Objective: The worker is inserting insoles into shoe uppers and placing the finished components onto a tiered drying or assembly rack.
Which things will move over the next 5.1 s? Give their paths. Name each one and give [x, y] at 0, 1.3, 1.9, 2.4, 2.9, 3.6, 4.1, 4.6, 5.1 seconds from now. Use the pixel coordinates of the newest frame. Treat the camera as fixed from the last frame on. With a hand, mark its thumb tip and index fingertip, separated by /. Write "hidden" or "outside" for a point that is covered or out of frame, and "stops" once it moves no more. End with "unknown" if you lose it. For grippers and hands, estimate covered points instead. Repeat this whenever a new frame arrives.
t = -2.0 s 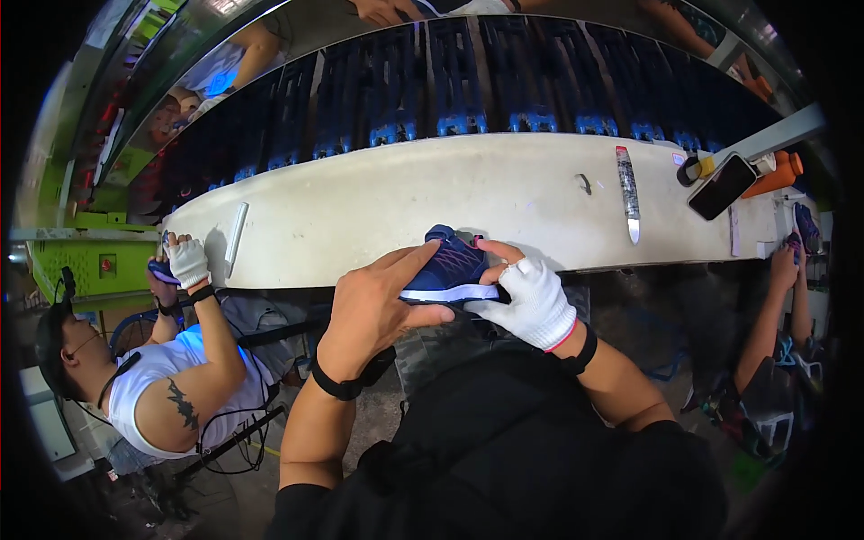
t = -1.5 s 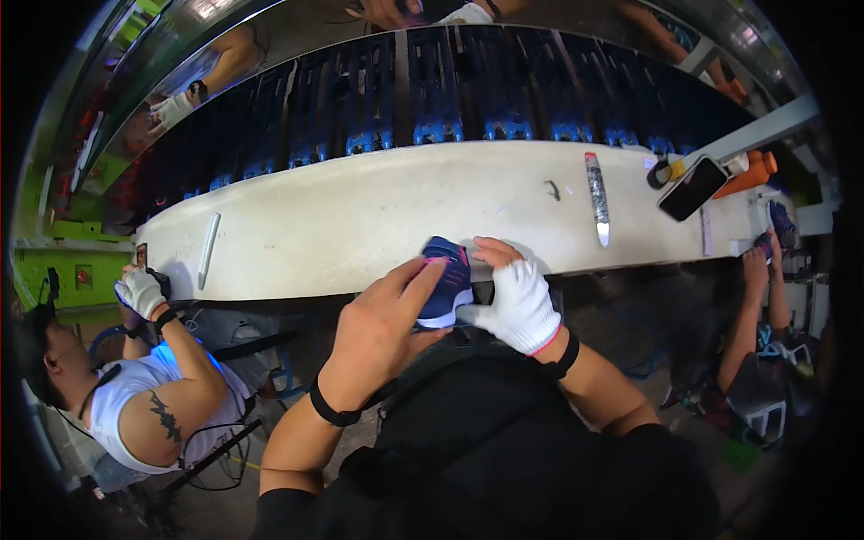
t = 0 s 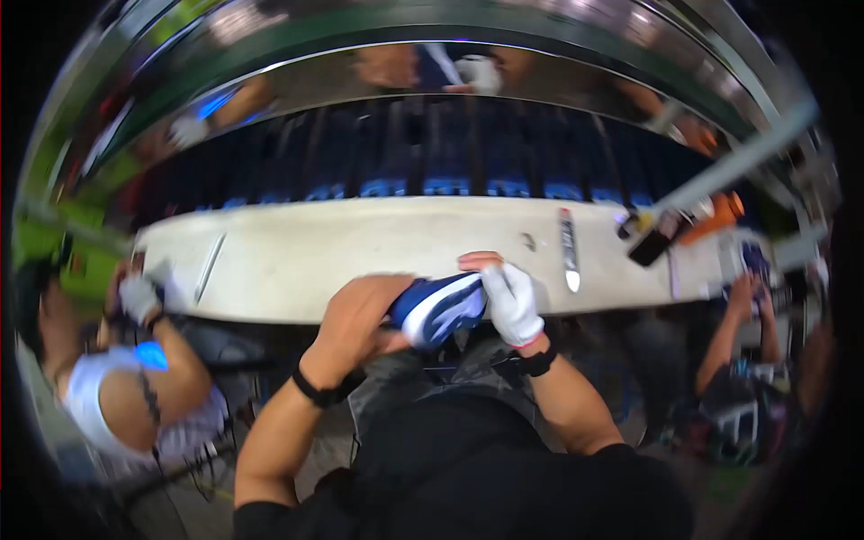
navy sneaker with white sole: [439, 308] [490, 289] [398, 319] [360, 413] hidden hidden hidden hidden hidden
left hand: [408, 327]/[404, 283] [462, 300]/[464, 258] [402, 362]/[389, 306] [349, 353]/[353, 336] [93, 336]/[100, 316] outside outside/[274, 538] [300, 434]/[302, 429] [325, 288]/[315, 258]
right hand: [467, 280]/[458, 262] [486, 259]/[466, 233] [432, 339]/[436, 290] [421, 343]/[430, 327] outside [264, 368]/[254, 358] [372, 405]/[360, 393] [567, 273]/[581, 264] [568, 255]/[578, 261]

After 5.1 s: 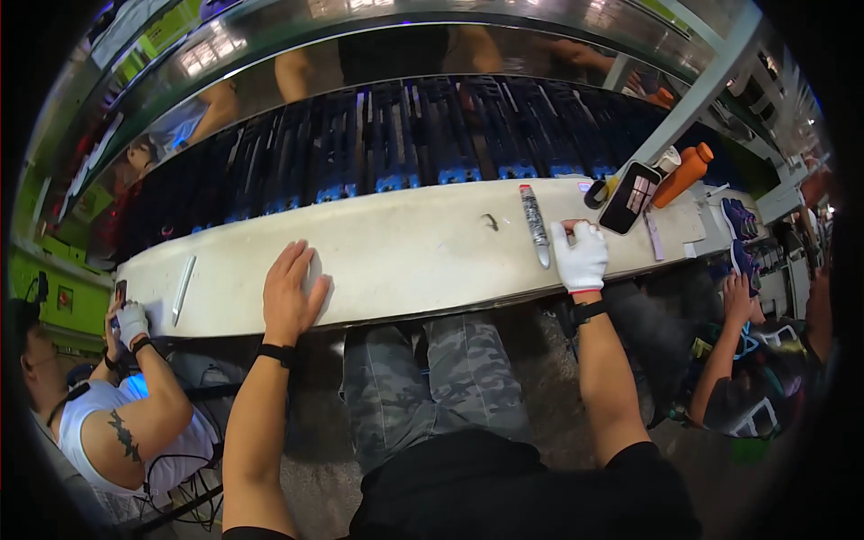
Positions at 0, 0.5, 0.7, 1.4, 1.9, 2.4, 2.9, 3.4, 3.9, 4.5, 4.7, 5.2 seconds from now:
left hand: [322, 280]/[309, 251] [310, 284]/[303, 264] [305, 278]/[300, 260] [296, 286]/[292, 271] [292, 286]/[288, 271] [295, 287]/[291, 273] [290, 287]/[285, 270] [288, 288]/[284, 272] [278, 289]/[275, 275] [271, 290]/[270, 277] stops
right hand: [554, 226]/[564, 230] [552, 230]/[562, 228] [472, 215]/[485, 212] [467, 138]/[478, 142] [459, 168]/[466, 183] [447, 212]/[454, 206] [449, 215]/[440, 224] [446, 224]/[440, 228] [438, 221]/[430, 229] [433, 226]/[425, 231] [459, 272]/[439, 249] outside/[522, 494]

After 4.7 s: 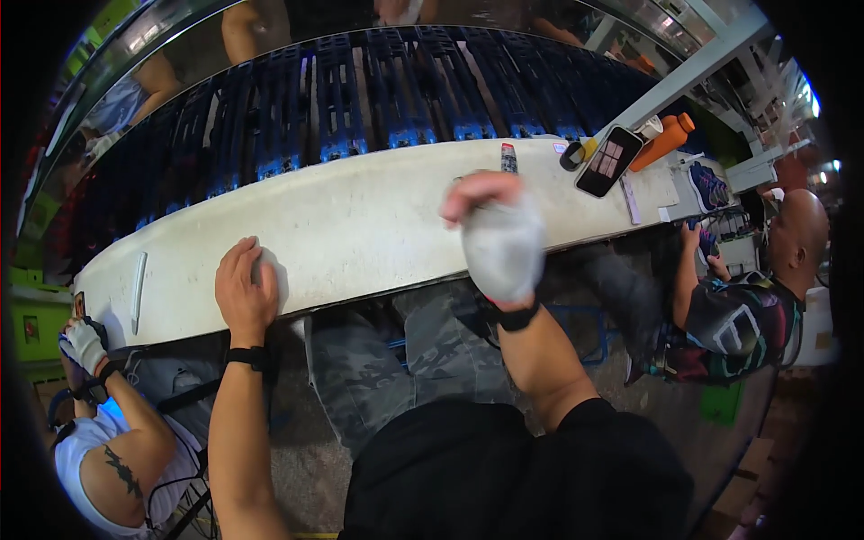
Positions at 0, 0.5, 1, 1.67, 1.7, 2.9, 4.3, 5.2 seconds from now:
white and navy shoe sole: hidden hidden hidden hidden hidden hidden [72, 116] outside
left hand: [261, 263]/[259, 249] [256, 263]/[253, 249] [433, 386]/[414, 318] [445, 360]/[440, 330] [437, 349]/[435, 324] [431, 357]/[410, 319] [270, 250]/[220, 205] [215, 195]/[175, 150]
right hand: [508, 219]/[482, 197] [686, 473]/[734, 364] [660, 450]/[665, 359] [427, 245]/[410, 204] [368, 203]/[368, 180] [303, 228]/[317, 213] [62, 206]/[71, 149] outside

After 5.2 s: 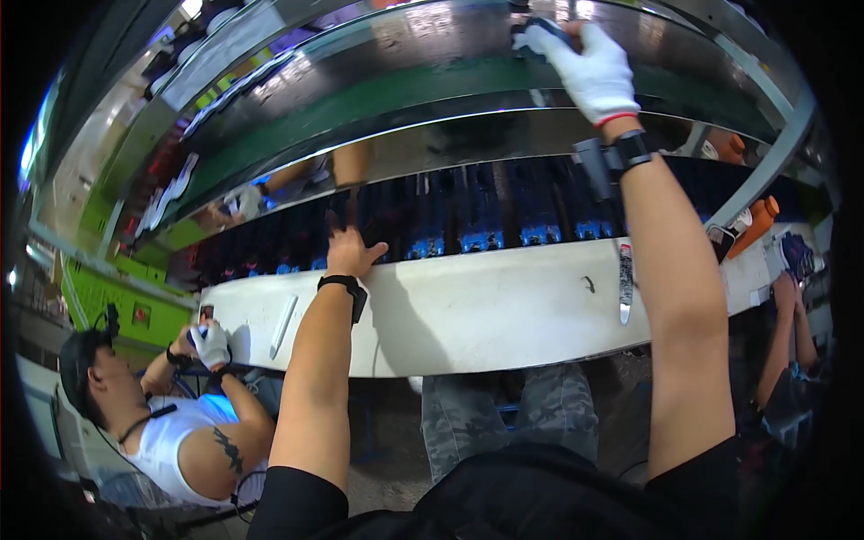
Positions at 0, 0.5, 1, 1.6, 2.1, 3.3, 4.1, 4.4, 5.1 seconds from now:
navy shoe upper with pink laces: [346, 216] [423, 195] [497, 323] [518, 360] [538, 353] [528, 364] [501, 371] [495, 373] [484, 379]
white and navy shoe sole: [539, 34] [518, 42] [491, 57] [565, 294] [597, 342] [532, 394] [501, 403] [499, 402] [488, 403]
left hand: [384, 250]/[345, 203] [441, 221]/[431, 203] [499, 316]/[493, 298] [518, 368]/[524, 346] [534, 378]/[539, 355] [527, 398]/[506, 392] [514, 427]/[500, 359] [512, 417]/[498, 366] [487, 413]/[476, 376]
right hand: [530, 38]/[555, 34] [509, 44]/[529, 43] [501, 82]/[497, 77] [575, 319]/[582, 302] [603, 352]/[612, 336] [529, 401]/[555, 386] [500, 410]/[509, 396] [497, 408]/[511, 390] [502, 400]/[517, 386]

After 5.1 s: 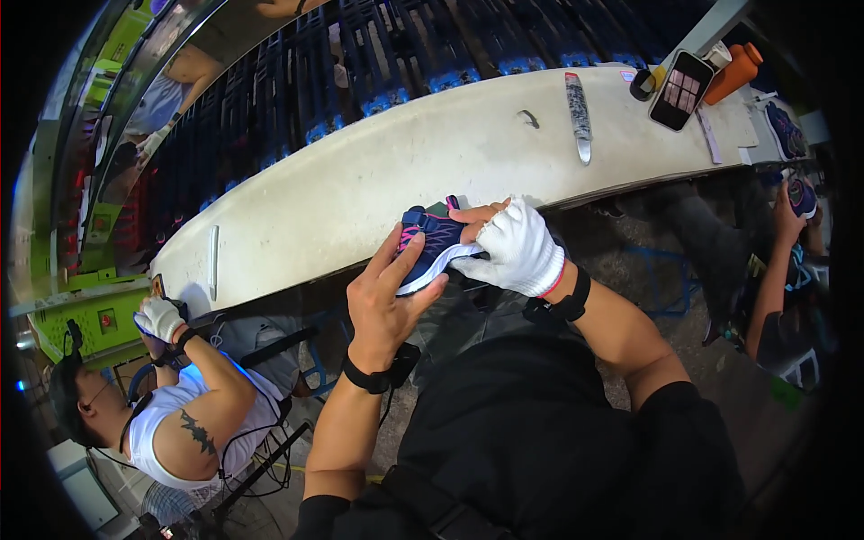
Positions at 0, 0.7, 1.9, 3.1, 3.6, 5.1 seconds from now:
navy shoe upper with pink laces: [432, 239] [422, 248] [471, 228] [393, 195] [428, 181] [384, 258]
white and navy shoe sole: [440, 266] [442, 265] [498, 275] [420, 186] [444, 168] [395, 285]
left hand: [443, 280]/[420, 236] [433, 282]/[385, 225] [490, 285]/[468, 269] [414, 226]/[384, 178] [446, 216]/[403, 171] [400, 306]/[333, 234]
right hand: [461, 262]/[474, 242] [458, 268]/[469, 243] [474, 310]/[483, 256] [418, 155]/[406, 139] [446, 136]/[426, 133] [417, 286]/[400, 224]

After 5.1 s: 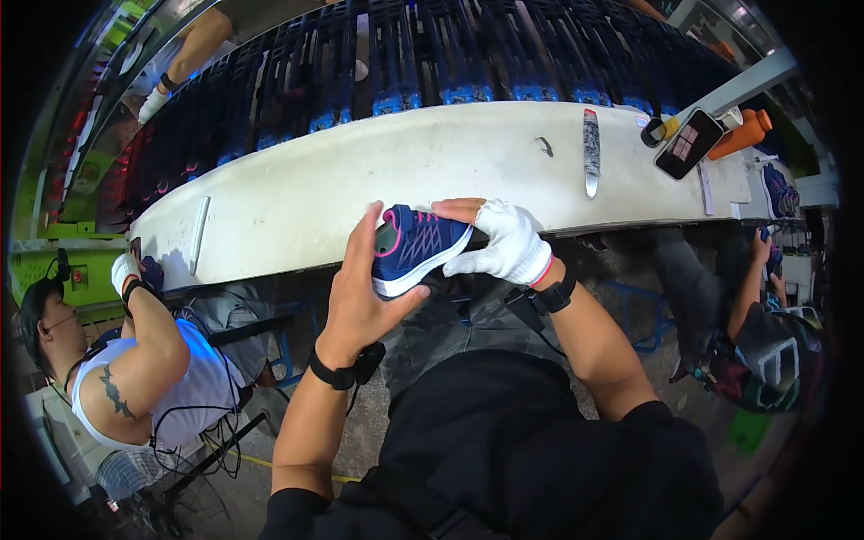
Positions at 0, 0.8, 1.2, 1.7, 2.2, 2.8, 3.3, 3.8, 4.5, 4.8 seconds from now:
navy shoe upper with pink laces: [420, 240] [408, 34] hidden hidden hidden hidden hidden hidden hidden hidden
white and navy shoe sole: [427, 269] [416, 87] hidden hidden hidden hidden hidden hidden hidden hidden
navy shoe upper with pink laces: hidden hidden hidden [292, 90] [294, 106] [341, 201] [367, 195] [397, 227] [384, 243] [383, 244]
white and navy shoe sole: hidden hidden hidden hidden hidden [87, 58] [435, 180] [406, 301] [358, 290] [359, 287]
left hand: [426, 291]/[378, 205] [364, 197]/[338, 167] [376, 199]/[368, 195] [336, 128]/[318, 110] [318, 116]/[301, 110] [298, 195]/[305, 191] [386, 202]/[380, 168] [402, 261]/[390, 245] [396, 281]/[371, 274] [393, 278]/[367, 274]
right hand: [445, 274]/[439, 211] [427, 105]/[472, 20] unknown

